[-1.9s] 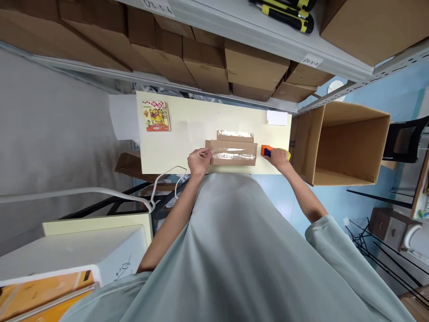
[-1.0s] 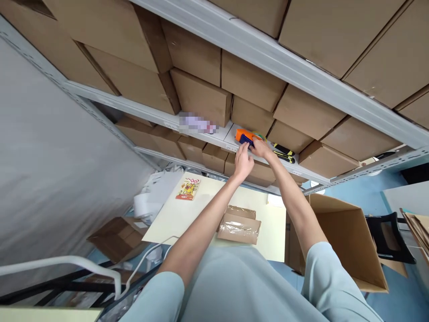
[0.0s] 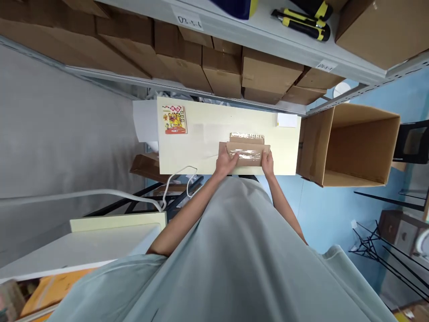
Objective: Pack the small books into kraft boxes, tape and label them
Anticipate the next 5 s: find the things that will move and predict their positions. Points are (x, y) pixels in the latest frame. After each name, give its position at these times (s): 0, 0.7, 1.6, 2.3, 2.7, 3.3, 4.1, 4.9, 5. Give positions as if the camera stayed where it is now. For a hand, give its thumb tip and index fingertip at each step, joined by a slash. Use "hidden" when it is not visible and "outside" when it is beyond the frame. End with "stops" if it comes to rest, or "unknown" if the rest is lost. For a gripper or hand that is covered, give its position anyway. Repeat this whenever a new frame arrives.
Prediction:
small kraft box: (246, 153) (246, 154) (246, 143) (246, 144) (241, 151) (242, 150) (237, 149) (250, 150) (250, 150)
translucent wrapping sheet: (145, 120) (145, 120) (145, 120) (145, 120) (145, 120) (145, 120) (145, 120) (146, 115) (158, 116)
left hand: (239, 152)/(231, 147) (238, 151)/(224, 142) (224, 157)/(224, 150) (223, 146)/(221, 142) (214, 150)/(214, 150) (224, 155)/(219, 148) (182, 138)/(180, 129) (144, 121)/(146, 123) (158, 125)/(158, 123)
right hand: (265, 150)/(265, 145) (258, 151)/(271, 145) (262, 158)/(265, 152) (270, 149)/(269, 146) (267, 153)/(266, 159) (268, 153)/(269, 152) (226, 136)/(229, 130) (174, 119)/(181, 120) (177, 119)/(183, 121)

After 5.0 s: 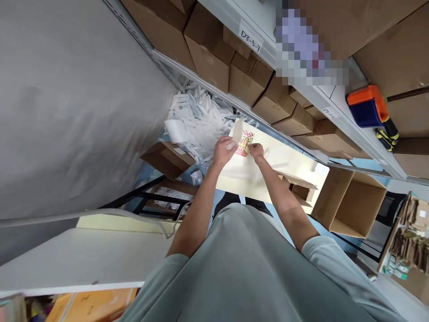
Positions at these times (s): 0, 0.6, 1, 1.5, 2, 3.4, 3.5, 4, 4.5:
small kraft box: (297, 189) (297, 189) (297, 189) (297, 189) (297, 189) (299, 193) (301, 193) (307, 193) (306, 195)
small colorful book: (245, 143) (246, 143) (258, 151) (309, 198) (325, 208) (290, 187) stops
translucent wrapping sheet: (235, 136) (240, 140) (257, 151) (309, 195) (325, 207) (290, 186) stops
left hand: (235, 146)/(235, 144) (241, 145)/(236, 140) (256, 148)/(252, 147) (312, 202)/(301, 190) (329, 211)/(335, 201) (278, 189)/(276, 179) (282, 191)/(281, 183) (287, 196)/(288, 187) (290, 202)/(289, 196)
right hand: (246, 142)/(248, 145) (247, 141)/(247, 148) (271, 146)/(264, 146) (325, 203)/(315, 197) (332, 210)/(322, 205) (313, 196)/(317, 192) (311, 196)/(312, 192) (312, 181)/(313, 181) (311, 186)/(309, 182)

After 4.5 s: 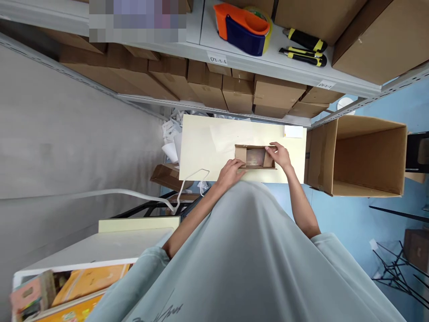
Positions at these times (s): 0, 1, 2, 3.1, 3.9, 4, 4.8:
small kraft box: (255, 157) (254, 158) (238, 157) stops
orange and blue tape dispenser: (243, 30) (243, 30) (238, 22) (252, 154) (251, 171) (251, 171) (257, 163)
left hand: (247, 170)/(247, 165) (237, 156)/(239, 153) (220, 78)/(223, 69) (209, 153)/(216, 142) (225, 171)/(228, 172) (226, 171)/(228, 173) (220, 156)/(219, 160)
right hand: (266, 147)/(268, 146) (272, 158)/(269, 158) (241, 40)/(248, 32) (247, 169)/(250, 160) (256, 185)/(259, 179) (254, 186)/(261, 182) (253, 171)/(268, 171)

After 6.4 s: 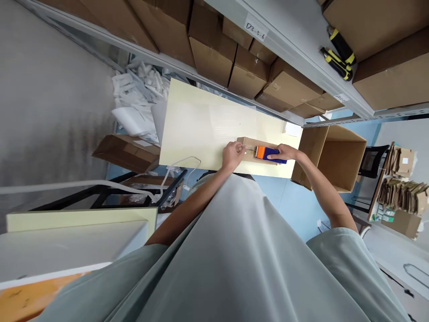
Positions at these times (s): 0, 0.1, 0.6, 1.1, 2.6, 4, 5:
small kraft box: (255, 150) (256, 151) (261, 153) (260, 152) (269, 158) (262, 153) (267, 140)
orange and blue tape dispenser: (269, 154) (270, 154) (277, 157) (302, 160) (298, 12) (292, 32) (292, 32)
left hand: (245, 147)/(243, 146) (247, 147)/(244, 145) (246, 147)/(245, 146) (244, 147)/(244, 145) (302, 62)/(313, 25) (254, 148)/(243, 144) (249, 151)/(250, 144)
right hand: (265, 160)/(277, 162) (265, 160)/(277, 162) (275, 164)/(284, 165) (304, 166)/(306, 167) (306, 33)/(306, 25) (277, 150)/(276, 145) (285, 153)/(283, 153)

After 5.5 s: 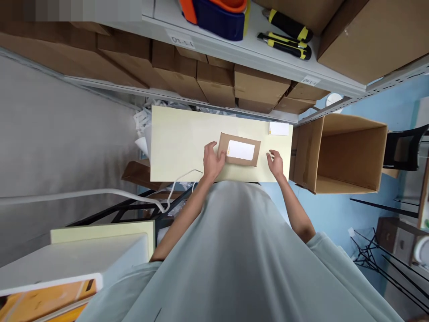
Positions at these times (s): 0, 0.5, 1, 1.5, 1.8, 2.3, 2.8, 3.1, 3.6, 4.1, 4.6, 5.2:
white shipping label: (279, 129) (279, 129) (278, 128) (291, 122) (293, 128) (297, 142) (270, 141) (248, 149) (217, 161) (229, 139) (238, 138) (229, 154)
left hand: (223, 152)/(220, 143) (259, 139)/(261, 132) (263, 139)/(266, 135) (276, 137)/(278, 128) (279, 138)/(284, 129) (284, 140)/(285, 132) (271, 143)/(265, 151) (243, 152)/(239, 157) (201, 141)/(206, 158) (212, 167)/(217, 165) (222, 166)/(224, 164) (229, 165)/(228, 165)
right hand: (268, 152)/(268, 151) (277, 135)/(275, 130) (272, 134)/(268, 133) (298, 121)/(295, 124) (301, 130)/(298, 133) (303, 149)/(300, 149) (263, 158)/(259, 157) (254, 152)/(255, 151) (216, 174)/(219, 169) (218, 161)/(224, 148) (225, 160)/(231, 146) (229, 164)/(230, 161)

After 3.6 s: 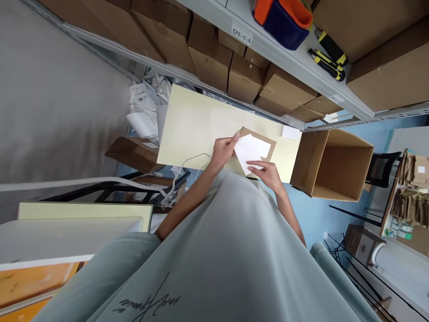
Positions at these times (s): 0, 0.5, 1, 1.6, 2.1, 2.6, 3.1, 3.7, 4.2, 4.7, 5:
white shipping label: (249, 154) (270, 137) (277, 137) (266, 150) (264, 156) (251, 150) (258, 154) (262, 144) (268, 156) (268, 161) (263, 153)
white label backing paper: hidden hidden hidden hidden (255, 148) (208, 136) outside hidden hidden hidden hidden
left hand: (242, 133)/(238, 149) (255, 159)/(253, 157) (262, 159)/(258, 158) (268, 160)/(263, 160) (258, 160)/(254, 161) (184, 125)/(183, 132) (90, 34)/(54, 10) (258, 142)/(256, 147) (266, 157)/(259, 159) (264, 160)/(259, 163) (262, 155)/(258, 159)
right hand: (249, 166)/(247, 162) (260, 155)/(261, 144) (265, 155)/(267, 143) (267, 158)/(263, 156) (272, 156)/(269, 159) (271, 157)/(269, 159) (268, 157)/(268, 160) (261, 161)/(259, 161) (274, 164)/(272, 163) (276, 162)/(275, 163) (268, 149)/(269, 150)

